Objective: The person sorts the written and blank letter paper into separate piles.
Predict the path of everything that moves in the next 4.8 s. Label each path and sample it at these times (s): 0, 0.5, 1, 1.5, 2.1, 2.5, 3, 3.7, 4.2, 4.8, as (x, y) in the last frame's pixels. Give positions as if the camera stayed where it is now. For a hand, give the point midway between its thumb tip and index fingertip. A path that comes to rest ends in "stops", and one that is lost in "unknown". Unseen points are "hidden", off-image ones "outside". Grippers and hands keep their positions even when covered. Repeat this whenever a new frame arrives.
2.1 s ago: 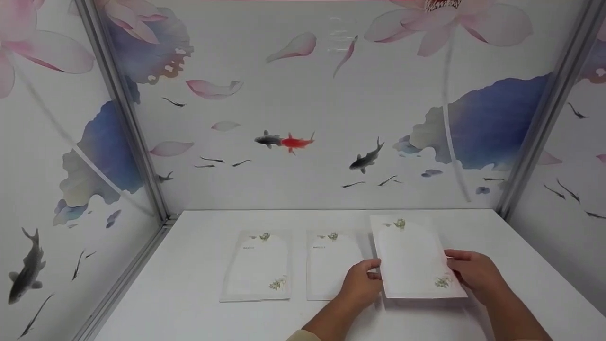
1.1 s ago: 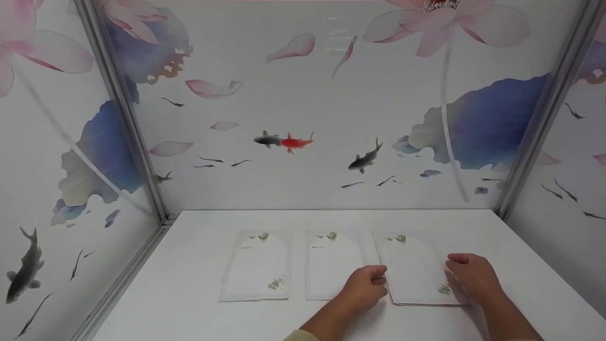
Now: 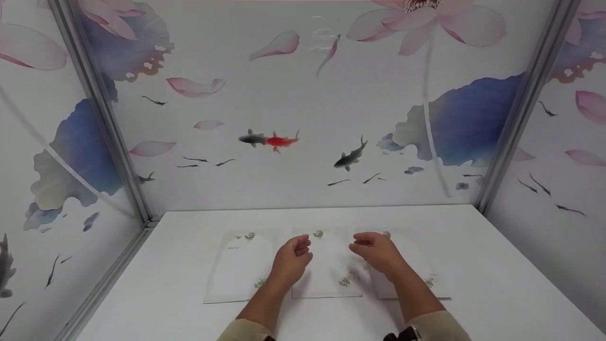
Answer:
written floral letter paper: (326, 262) (326, 262) (324, 263) (324, 263) (325, 261) (325, 261) (325, 255) (321, 245) (294, 244) (255, 256)
left hand: (316, 245) (297, 251) (311, 269) (310, 273) (310, 271) (310, 271) (301, 254) (294, 249) (268, 249) (227, 258)
right hand: (357, 242) (344, 252) (343, 272) (344, 274) (345, 274) (346, 273) (357, 253) (353, 246) (329, 246) (288, 258)

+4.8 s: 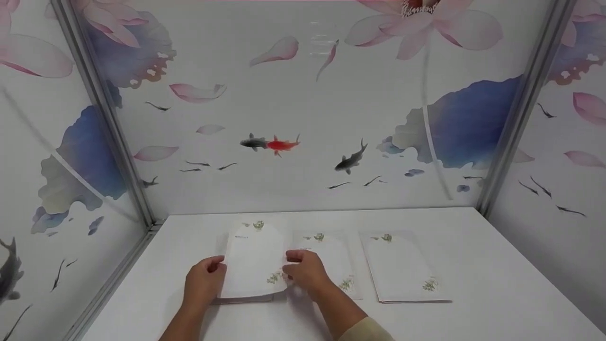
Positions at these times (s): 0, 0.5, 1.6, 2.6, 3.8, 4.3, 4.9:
written floral letter paper: (256, 259) (248, 266) (241, 267) stops
left hand: (229, 261) (221, 267) (267, 247) (316, 264) (320, 277) (317, 272) (300, 261)
right hand: (289, 261) (274, 271) (328, 247) (350, 263) (349, 277) (350, 273) (361, 264)

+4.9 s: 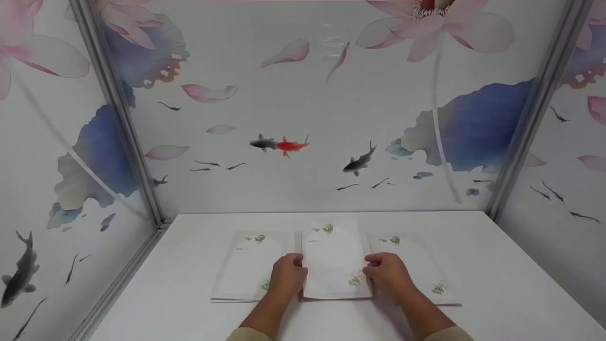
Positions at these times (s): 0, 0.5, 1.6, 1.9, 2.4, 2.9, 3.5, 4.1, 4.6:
written floral letter paper: (335, 260) (327, 255) (257, 258) (254, 265) (255, 267) (250, 267) stops
left hand: (308, 261) (300, 257) (231, 256) (230, 261) (233, 267) (243, 253) (298, 244) (327, 265) (328, 279)
right hand: (369, 265) (361, 259) (291, 260) (287, 265) (283, 271) (305, 259) (359, 251) (353, 265) (353, 283)

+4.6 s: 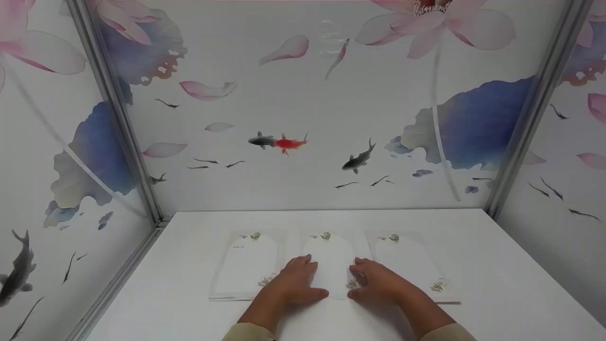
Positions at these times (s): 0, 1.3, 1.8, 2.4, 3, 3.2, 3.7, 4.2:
blank floral letter paper: (332, 264) (337, 265) (340, 267) (346, 263) (403, 258) (412, 261) (413, 268) (411, 267)
left hand: (327, 277) (313, 260) (313, 262) (320, 257) (372, 264) (383, 270) (389, 280) (383, 269)
right hand: (353, 280) (368, 259) (371, 262) (380, 256) (437, 257) (446, 258) (442, 269) (439, 253)

